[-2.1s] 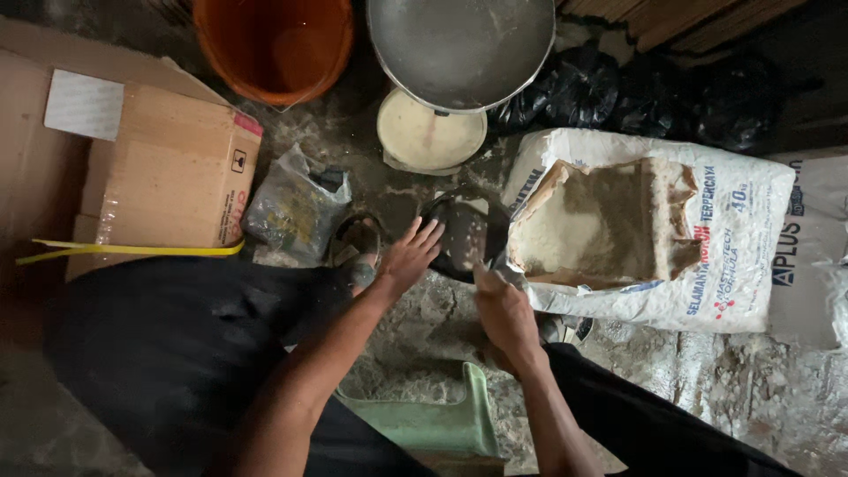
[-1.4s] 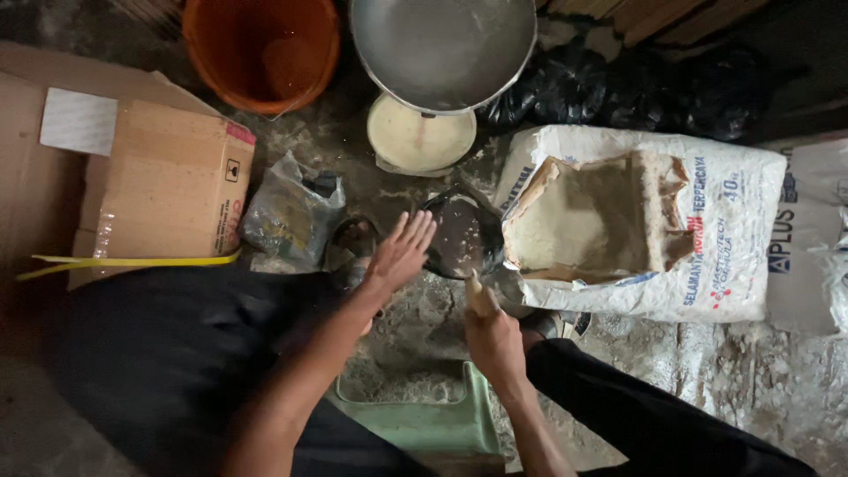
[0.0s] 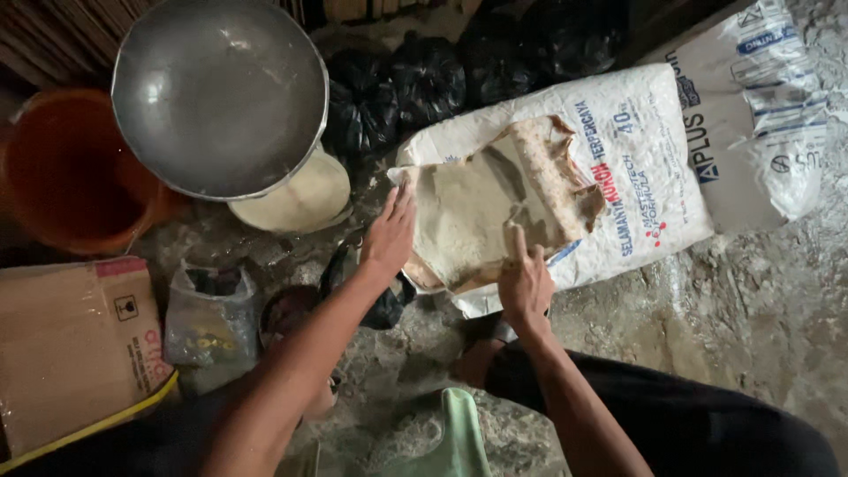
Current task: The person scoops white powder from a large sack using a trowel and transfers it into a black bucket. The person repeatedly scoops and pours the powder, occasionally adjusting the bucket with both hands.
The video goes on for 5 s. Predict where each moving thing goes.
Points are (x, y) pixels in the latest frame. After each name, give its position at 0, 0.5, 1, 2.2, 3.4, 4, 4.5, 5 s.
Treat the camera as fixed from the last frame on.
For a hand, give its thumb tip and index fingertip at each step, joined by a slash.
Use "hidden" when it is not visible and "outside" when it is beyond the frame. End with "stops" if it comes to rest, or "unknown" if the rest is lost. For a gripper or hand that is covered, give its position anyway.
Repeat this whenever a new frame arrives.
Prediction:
metal trowel with wooden handle: (513, 212) (489, 206) (467, 235) (449, 253) (408, 332) (361, 339) (360, 329) (355, 314)
open black plastic bag of powder: (370, 289) (370, 289) (370, 289) (370, 289) (370, 289) (356, 285) (341, 295) (338, 298)
left hand: (412, 229)/(415, 203) (412, 231)/(415, 205) (421, 266)/(414, 230) (414, 270)/(407, 234) (337, 321)/(339, 298) (330, 323)/(333, 316) (324, 328)/(328, 318) (321, 303)/(295, 271)
right hand: (509, 268)/(515, 227) (488, 259)/(491, 220) (482, 291)/(469, 250) (460, 299)/(467, 280) (453, 407)/(440, 383) (401, 400)/(395, 360) (390, 369)/(397, 348) (377, 381)/(377, 340)

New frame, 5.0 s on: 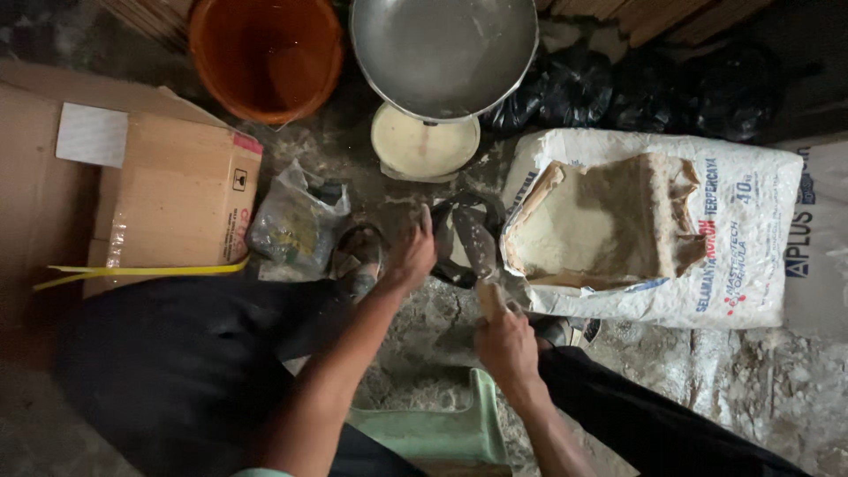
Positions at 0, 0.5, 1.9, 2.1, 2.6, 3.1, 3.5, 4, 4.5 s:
metal trowel with wooden handle: (481, 258) (465, 262) (479, 268) (485, 279) (487, 257) (481, 256) (531, 246) (550, 261) (546, 263)
left hand: (432, 242)/(424, 204) (422, 233)/(423, 217) (434, 272)/(439, 244) (433, 277)/(440, 237) (435, 241)/(426, 207) (423, 244)/(415, 217) (434, 245)/(427, 212) (437, 252)/(432, 218) (432, 247)/(430, 215)
right hand: (484, 322)/(489, 289) (473, 315)/(472, 285) (493, 329)/(484, 292) (488, 350)/(494, 326) (489, 319)/(495, 275) (497, 320)/(499, 289) (526, 319)/(546, 293) (536, 305)/(560, 276) (510, 231)/(513, 206)

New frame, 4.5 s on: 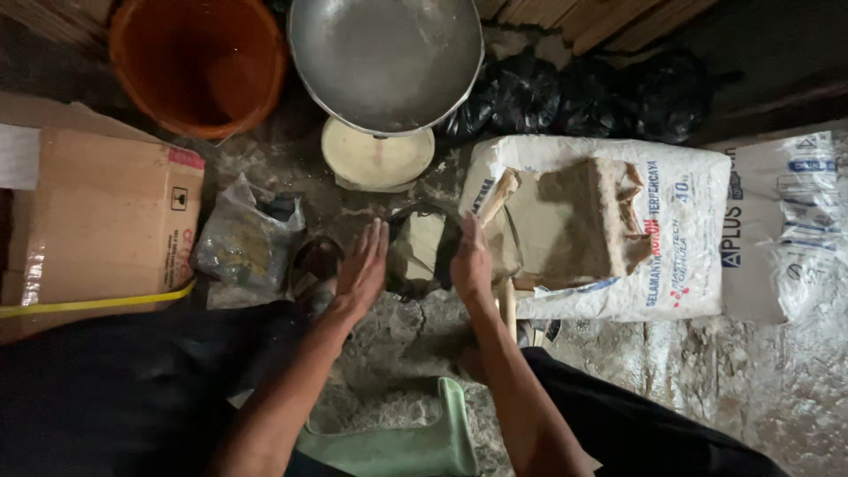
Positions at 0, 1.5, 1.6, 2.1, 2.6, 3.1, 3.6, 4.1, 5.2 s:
open black plastic bag of powder: (423, 248) (414, 256) (415, 257) (418, 271) (421, 211) (398, 14) (387, 33) (387, 30) (389, 23)
left hand: (387, 259)/(383, 227) (374, 251)/(371, 226) (375, 253)/(374, 229) (358, 262)/(361, 229) (314, 183)/(304, 117) outside (324, 17)/outside (362, 33)/outside outside
right hand: (464, 241)/(466, 215) (457, 264)/(457, 251) (455, 267)/(450, 263) (474, 268)/(471, 251) (547, 192)/(554, 136) outside (475, 18)/outside (426, 28)/outside outside

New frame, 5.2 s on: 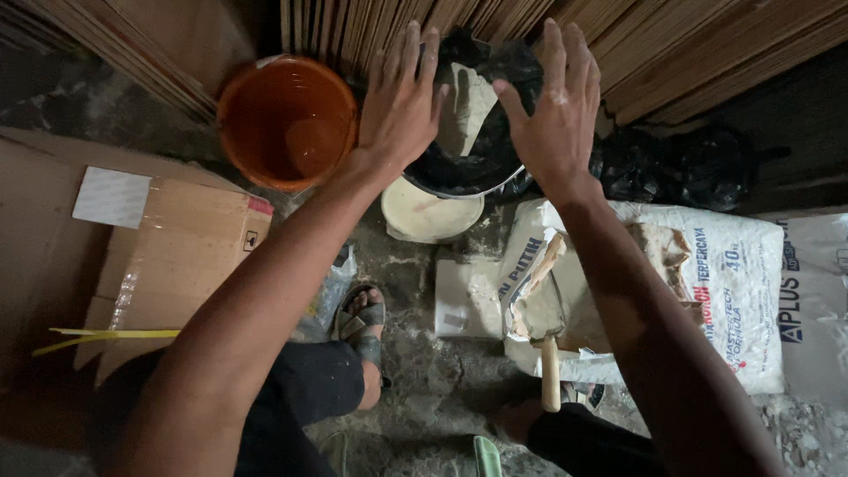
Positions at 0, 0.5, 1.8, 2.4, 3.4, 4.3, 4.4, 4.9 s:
open black plastic bag of powder: (470, 113) (470, 113) (496, 302) (483, 313) (478, 308) (474, 306) (468, 305) (467, 299)
left hand: (448, 86)/(434, 30) (446, 91)/(421, 27) (406, 288)/(424, 235) (445, 297)/(447, 264) (451, 309)/(454, 279) (466, 312)/(475, 297) (463, 314)/(473, 299) (465, 326)/(467, 296)
right hand: (497, 82)/(549, 28) (476, 98)/(516, 28) (573, 318)/(566, 302) (520, 336)/(516, 331) (497, 345)/(513, 313) (522, 337)/(504, 335) (506, 339)/(496, 343) (466, 327)/(492, 331)

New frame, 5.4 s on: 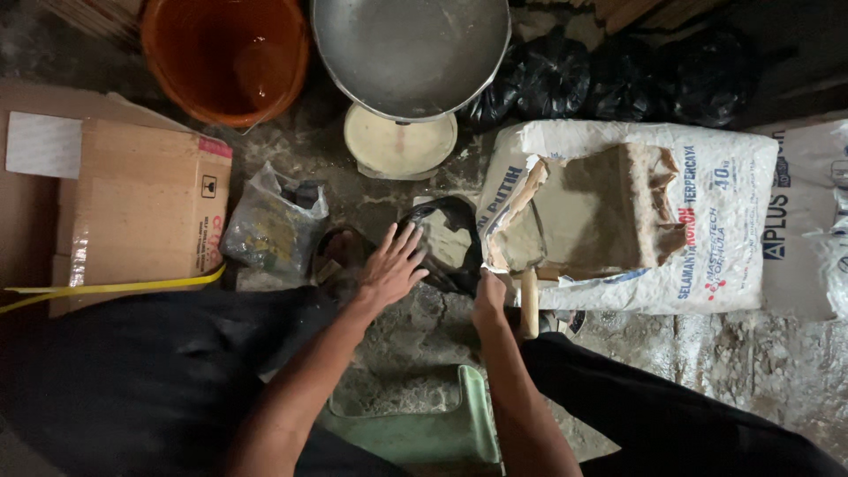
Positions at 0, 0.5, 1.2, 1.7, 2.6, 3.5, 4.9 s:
metal trowel with wooden handle: (525, 262) (524, 259) (554, 256) (524, 243) (573, 259) (466, 283) (448, 270)
left hand: (432, 272)/(420, 251) (450, 246)/(446, 230) (516, 229)/(520, 207) (504, 229)/(517, 202) (497, 258)/(510, 220) (405, 245)/(410, 212) (402, 252)/(412, 220)
right hand: (484, 266)/(489, 274) (520, 299)/(556, 298) (574, 291)/(574, 292) (525, 264)/(537, 262) (589, 315)/(581, 310) (479, 357)/(465, 336) (445, 348)/(440, 329)

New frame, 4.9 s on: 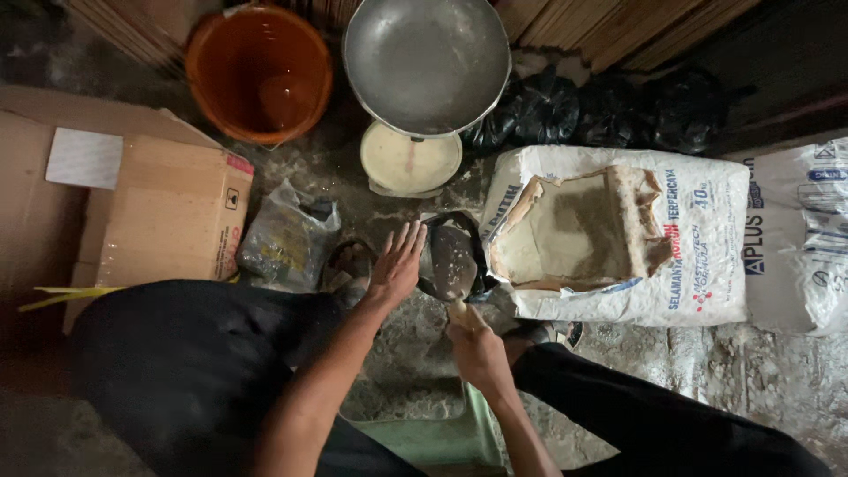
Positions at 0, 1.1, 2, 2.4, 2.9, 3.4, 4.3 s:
metal trowel with wooden handle: (453, 278) (614, 245) (542, 252) (538, 251) (561, 258) (555, 287) (464, 272)
left hand: (414, 256)/(424, 226) (512, 250)/(526, 223) (504, 245)/(520, 220) (504, 249)/(521, 223) (511, 254)/(526, 227) (450, 251)/(472, 224) (417, 247)/(422, 218)
right hand: (455, 338)/(450, 322) (598, 287)/(611, 259) (526, 288)/(543, 274) (533, 279)/(538, 274) (545, 303)/(555, 290) (553, 351)/(556, 318) (469, 314)/(469, 295)

